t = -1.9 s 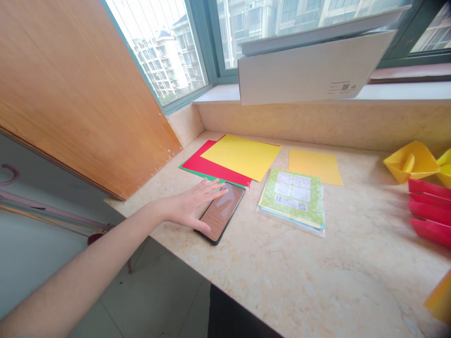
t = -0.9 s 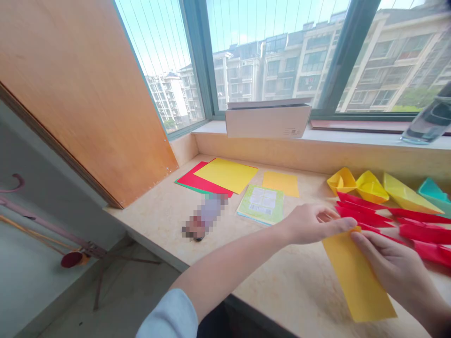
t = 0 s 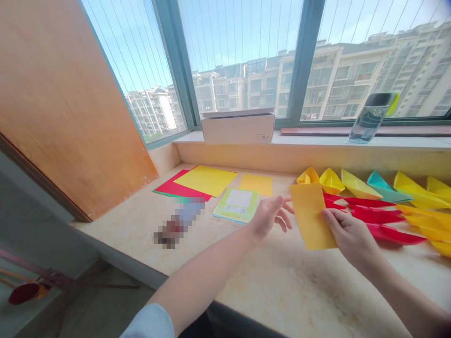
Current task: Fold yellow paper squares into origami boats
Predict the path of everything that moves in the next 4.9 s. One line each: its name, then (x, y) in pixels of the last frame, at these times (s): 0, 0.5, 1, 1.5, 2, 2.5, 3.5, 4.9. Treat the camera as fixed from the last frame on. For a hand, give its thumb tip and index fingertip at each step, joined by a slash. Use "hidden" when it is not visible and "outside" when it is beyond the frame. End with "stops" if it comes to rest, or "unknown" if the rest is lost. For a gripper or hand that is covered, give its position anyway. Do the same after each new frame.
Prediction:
folded yellow paper square: (312, 216) (305, 226) (308, 219) (287, 199) (306, 211) (322, 234) (315, 221) (318, 249)
left hand: (283, 197)/(297, 204) (298, 208)/(307, 204) (307, 210)/(297, 194) (300, 206)/(291, 202) (294, 208)/(291, 198) (280, 195)/(291, 197) (292, 201)/(295, 207) (310, 222)/(313, 218)
right hand: (319, 214)/(313, 217) (308, 214)/(310, 203) (303, 224)/(299, 211) (297, 213)/(298, 225) (338, 200)/(325, 199) (332, 210)/(320, 207) (337, 213)/(323, 204) (314, 221)/(308, 221)

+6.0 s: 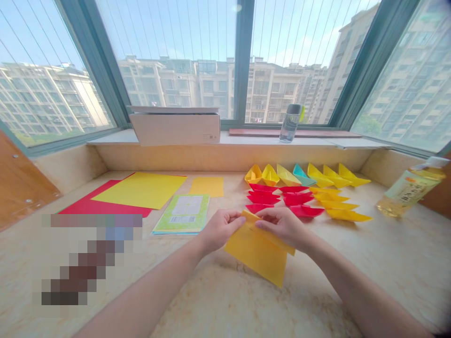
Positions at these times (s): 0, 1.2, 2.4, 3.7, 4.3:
folded yellow paper square: (259, 248) (253, 222) (258, 244) (239, 209) (244, 221)
left hand: (249, 220)/(253, 224) (240, 206)/(244, 204) (247, 215)/(250, 224) (239, 202)/(236, 198) (253, 221)/(249, 211)
right hand: (256, 224)/(254, 226) (266, 207)/(265, 213) (260, 222)/(262, 230) (273, 205)/(258, 196) (249, 236)/(244, 204)

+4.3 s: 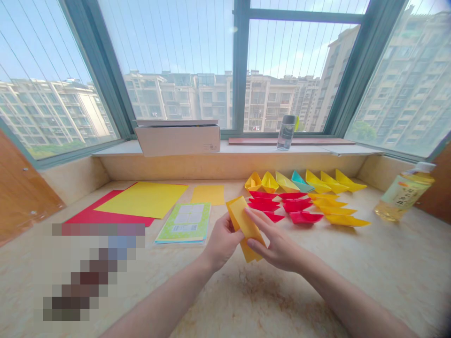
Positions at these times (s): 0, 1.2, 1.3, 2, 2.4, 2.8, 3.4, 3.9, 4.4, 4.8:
folded yellow paper square: (246, 228) (253, 233) (253, 235) (264, 245) (267, 252) (263, 255) (257, 237) (254, 238) (258, 240) (258, 241)
left hand: (255, 228)/(250, 218) (245, 219)/(245, 215) (248, 222)/(247, 221) (256, 228)/(254, 227) (256, 230)/(254, 230) (251, 225)/(253, 228) (244, 217)/(243, 218) (246, 217)/(244, 221) (250, 221)/(250, 222) (249, 222)/(247, 223)
right hand: (251, 243)/(245, 211) (256, 233)/(251, 210) (253, 234)/(249, 217) (258, 222)/(254, 234) (258, 223)/(258, 234) (254, 233)/(252, 235) (257, 226)/(249, 229) (253, 235)/(251, 233) (254, 227)/(256, 237) (252, 228)/(252, 233)

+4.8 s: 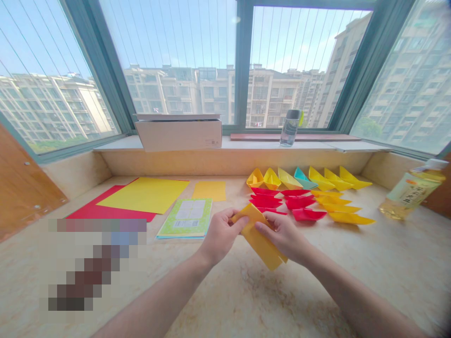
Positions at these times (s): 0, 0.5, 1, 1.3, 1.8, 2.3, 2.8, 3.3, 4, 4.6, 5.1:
folded yellow paper square: (260, 237) (259, 241) (255, 227) (257, 228) (259, 221) (253, 212) (259, 216) (252, 212) (261, 213) (261, 218) (265, 218)
left hand: (250, 218)/(249, 219) (250, 216)/(246, 227) (247, 211)/(245, 213) (249, 213)/(247, 215) (248, 214)/(247, 213) (242, 207)/(243, 204) (239, 210)/(238, 209) (240, 208)/(236, 200) (263, 236)/(264, 236) (263, 236)/(260, 244) (263, 238)/(259, 246)
right hand: (254, 224)/(254, 229) (253, 233)/(253, 236) (256, 228)/(260, 231) (259, 226)/(262, 233) (262, 223)/(267, 224) (270, 215)/(262, 206) (280, 218)/(274, 214) (275, 216)/(263, 205) (280, 200)/(283, 181) (262, 216)/(259, 229) (278, 203)/(264, 212)

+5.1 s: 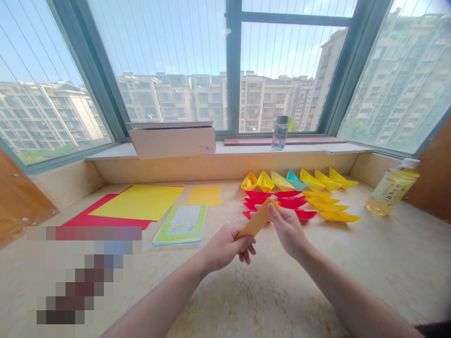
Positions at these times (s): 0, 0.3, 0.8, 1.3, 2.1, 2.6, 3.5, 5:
folded yellow paper square: (257, 221) (254, 227) (254, 218) (259, 205) (246, 212) (238, 231) (244, 228) (236, 234)
left hand: (256, 240)/(253, 249) (258, 249)/(254, 256) (257, 241)/(255, 249) (248, 223)/(250, 231) (225, 208)/(230, 223) (235, 218)/(249, 228) (239, 223)/(235, 253) (244, 222)/(242, 240)
right hand: (269, 205)/(257, 215) (267, 208)/(255, 218) (260, 211)/(255, 222) (270, 200)/(262, 205) (265, 211)/(261, 218) (245, 253)/(247, 266) (249, 246)/(250, 269) (254, 222)/(250, 237)

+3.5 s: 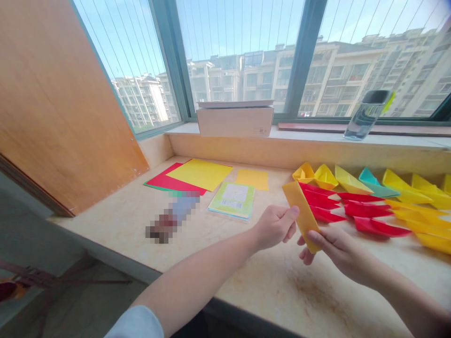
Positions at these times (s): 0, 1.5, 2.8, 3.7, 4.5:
folded yellow paper square: (303, 216) (291, 219) (302, 230) (307, 234) (311, 239)
left hand: (301, 209)/(290, 237) (306, 209)/(296, 227) (314, 217)/(314, 221) (311, 206)/(318, 216) (311, 212)/(312, 211)
right hand: (307, 236)/(302, 257) (317, 213)/(307, 227) (315, 220)/(309, 198) (322, 221)/(303, 210) (324, 221)/(306, 216)

